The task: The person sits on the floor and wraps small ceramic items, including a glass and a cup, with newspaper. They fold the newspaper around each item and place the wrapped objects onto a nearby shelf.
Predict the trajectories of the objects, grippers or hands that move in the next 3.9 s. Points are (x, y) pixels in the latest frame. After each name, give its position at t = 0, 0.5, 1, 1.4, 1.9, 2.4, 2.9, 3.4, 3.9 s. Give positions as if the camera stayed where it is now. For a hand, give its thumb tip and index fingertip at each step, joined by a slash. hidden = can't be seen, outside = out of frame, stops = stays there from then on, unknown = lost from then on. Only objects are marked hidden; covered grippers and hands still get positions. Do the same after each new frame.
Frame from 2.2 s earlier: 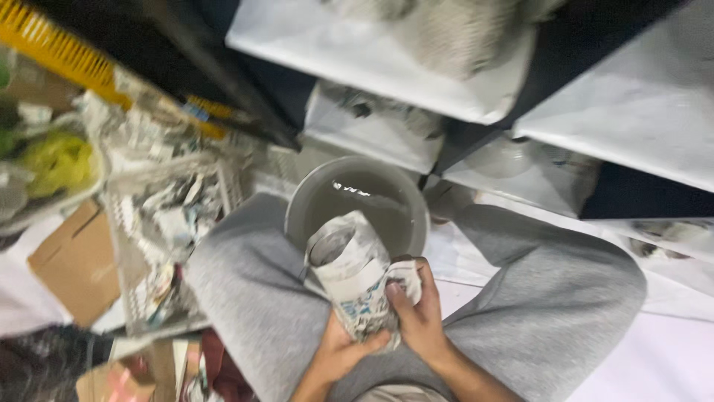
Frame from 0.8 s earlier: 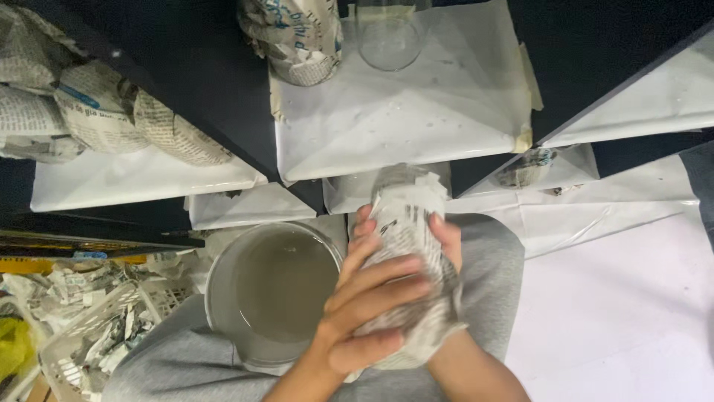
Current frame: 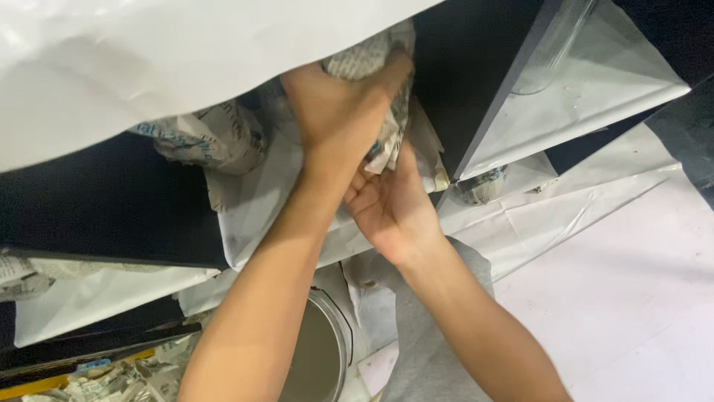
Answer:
newspaper-wrapped glass: (377, 84) (396, 79) (387, 62) (377, 45) (380, 25) (361, 79) stops
left hand: (405, 52)/(363, 19) (388, 14)/(369, 4) (384, 48)/(377, 49) (368, 51)/(361, 31) (377, 80)/(350, 6) (369, 146)/(344, 97) (390, 308)/(383, 305) (444, 336)/(438, 306) (419, 372)/(406, 347)
right hand: (405, 126)/(356, 121) (396, 108)/(375, 97) (377, 98)/(402, 50) (367, 87)/(397, 44) (358, 112)/(380, 59) (394, 205)/(395, 164) (424, 265)/(420, 256) (413, 256)/(417, 233) (401, 174)/(392, 169)

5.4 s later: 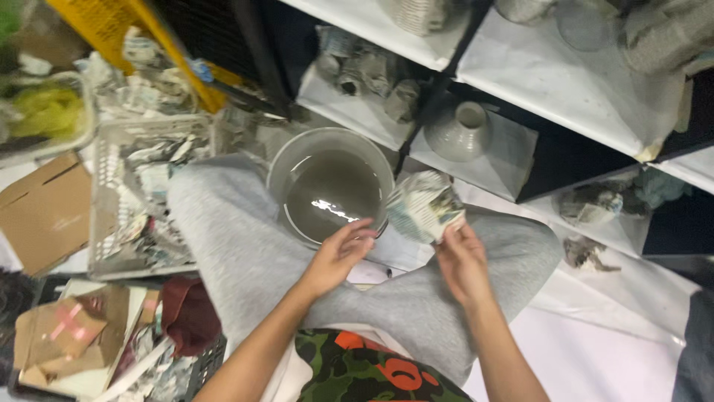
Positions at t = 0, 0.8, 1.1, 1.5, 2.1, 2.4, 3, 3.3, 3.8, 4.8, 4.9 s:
newspaper sheet with blue headline: (426, 207) (318, 252) (313, 265) (313, 269) (304, 266) (305, 266) (312, 270) (296, 267) (289, 288) (314, 292) (315, 292)
left hand: (368, 244)/(370, 221) (283, 230)/(329, 221) (303, 246)/(319, 227) (308, 266)/(314, 223) (299, 251)/(308, 224) (293, 241)/(312, 225) (301, 264)/(295, 222) (285, 248)/(294, 222) (252, 238)/(299, 224) (286, 273)/(314, 233) (287, 280)/(317, 232)
right hand: (450, 226)/(444, 207) (349, 273)/(341, 261) (337, 298)/(324, 282) (328, 269)/(330, 250) (334, 269)/(340, 264) (351, 288)/(354, 283) (334, 281)/(340, 256) (327, 297)/(325, 284) (295, 350)/(281, 334) (327, 267)/(342, 232) (328, 262)/(336, 239)

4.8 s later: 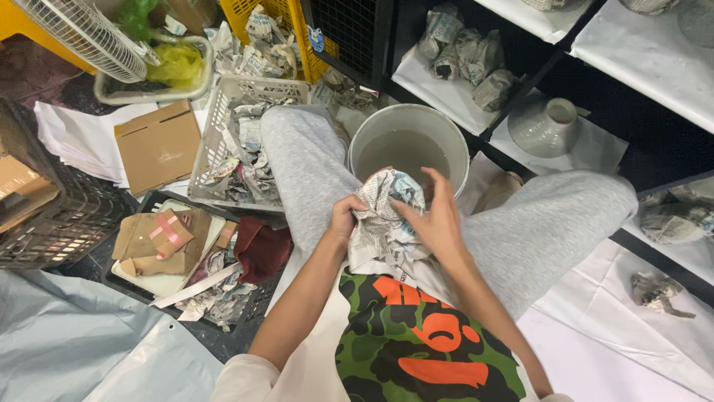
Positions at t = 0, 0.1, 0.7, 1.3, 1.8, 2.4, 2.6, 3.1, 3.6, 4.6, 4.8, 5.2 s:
small white patterned ceramic bowl: hidden hidden hidden hidden hidden hidden hidden (405, 208) (407, 205) (408, 206) (406, 208) (387, 196)
newspaper sheet with blue headline: (387, 218) (388, 218) (406, 213) (419, 211) (416, 213) (410, 213) (409, 216) (406, 208) (382, 199) (387, 186) (390, 189) (381, 189)
left hand: (361, 204)/(391, 179) (363, 205)/(397, 175) (386, 199)/(392, 175) (419, 206)/(425, 143) (406, 206)/(424, 182) (399, 207)/(416, 188) (396, 205)/(417, 190) (402, 166)/(403, 159) (381, 140)/(386, 137) (389, 195)/(384, 174) (389, 203)/(395, 184) (367, 193)/(371, 179)
right hand: (401, 202)/(420, 178) (401, 203)/(410, 187) (435, 187)/(437, 179) (429, 188)/(428, 180) (431, 187)/(425, 178) (428, 190)/(423, 180) (425, 191)/(420, 184) (418, 196)/(418, 182) (416, 198)/(416, 185) (418, 197)/(421, 185) (416, 198)/(425, 178) (408, 231)/(404, 209)

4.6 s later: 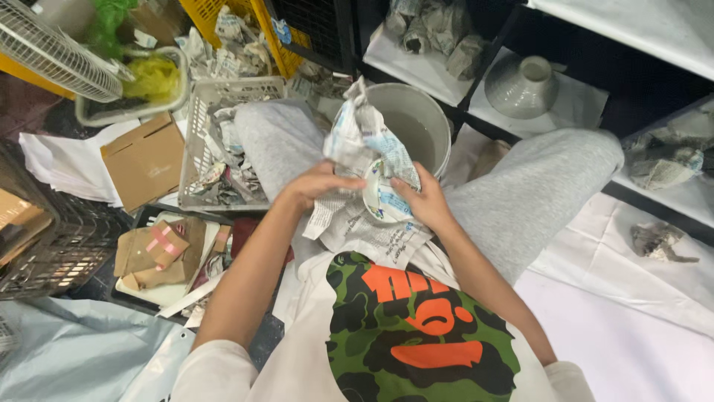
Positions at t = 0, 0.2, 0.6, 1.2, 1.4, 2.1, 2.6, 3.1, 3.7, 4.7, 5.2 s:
small white patterned ceramic bowl: (386, 195) (383, 198) (363, 188) (373, 194) (379, 193) (484, 203) (701, 231) outside outside outside outside
newspaper sheet with blue headline: (363, 179) (365, 181) (356, 182) (353, 177) (366, 174) (439, 171) (601, 161) (585, 190) (565, 181) (534, 179) (532, 183)
left hand: (363, 187)/(359, 166) (365, 195)/(371, 175) (343, 188)/(347, 173) (349, 202)/(351, 196) (355, 201)/(355, 194) (459, 201)/(459, 187) (615, 205)/(610, 200) (595, 223)/(588, 218) (576, 216)/(557, 217) (543, 209)/(532, 210) (543, 211)/(535, 206)
right hand: (394, 185)/(396, 172) (390, 186)/(399, 165) (387, 221)/(380, 199) (410, 161)/(421, 152) (428, 169)/(460, 151) (504, 228)/(504, 196) outside/(713, 233) outside outside outside outside

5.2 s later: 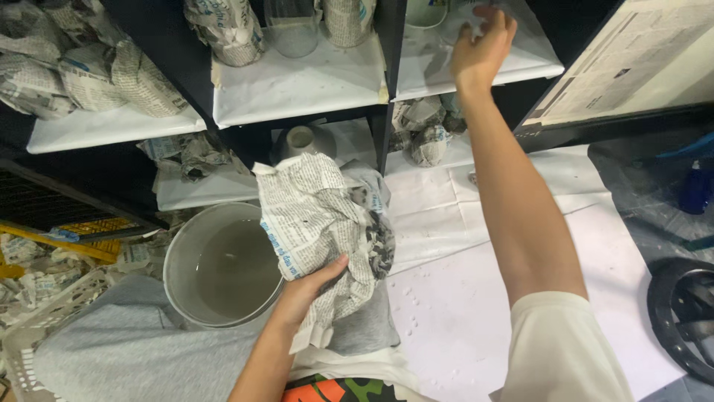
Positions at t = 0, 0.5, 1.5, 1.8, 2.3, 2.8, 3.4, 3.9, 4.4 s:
newspaper sheet with blue headline: (324, 240) (302, 241) (162, 296) (171, 326) (186, 359) (151, 366) (132, 375) (127, 393) outside
left hand: (341, 260)/(345, 249) (323, 264)/(328, 253) outside/(89, 343) (138, 376)/(122, 356) outside outside outside outside outside
right hand: (468, 27)/(475, 11) (473, 23)/outside (224, 278)/(215, 250) (234, 283)/(225, 267) (234, 322)/(218, 304) (210, 303)/(188, 276) (234, 281)/(204, 265) (226, 258)/(209, 244) (263, 316)/(260, 315)

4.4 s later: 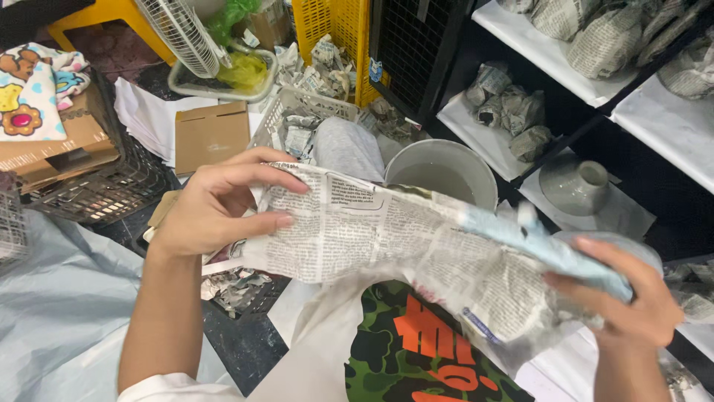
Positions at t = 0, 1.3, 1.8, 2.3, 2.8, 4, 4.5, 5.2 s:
newspaper sheet with blue headline: (413, 240) (383, 220) (379, 218) (342, 236) (352, 233) (389, 215) (395, 246) (391, 204)
left hand: (283, 227)/(293, 191) (322, 222)/(327, 186) (371, 246)/(378, 232) (365, 283)/(372, 273) (347, 222)/(350, 201) (372, 214)/(374, 197) (348, 250)/(369, 238) (383, 230)/(385, 187)
right hand: (548, 274)/(558, 272) (439, 213)/(436, 197) (414, 193)/(413, 175) (320, 219)/(317, 208) (319, 256)/(315, 241) (406, 224)/(406, 201) (412, 243)/(409, 237) (396, 239)/(393, 208)

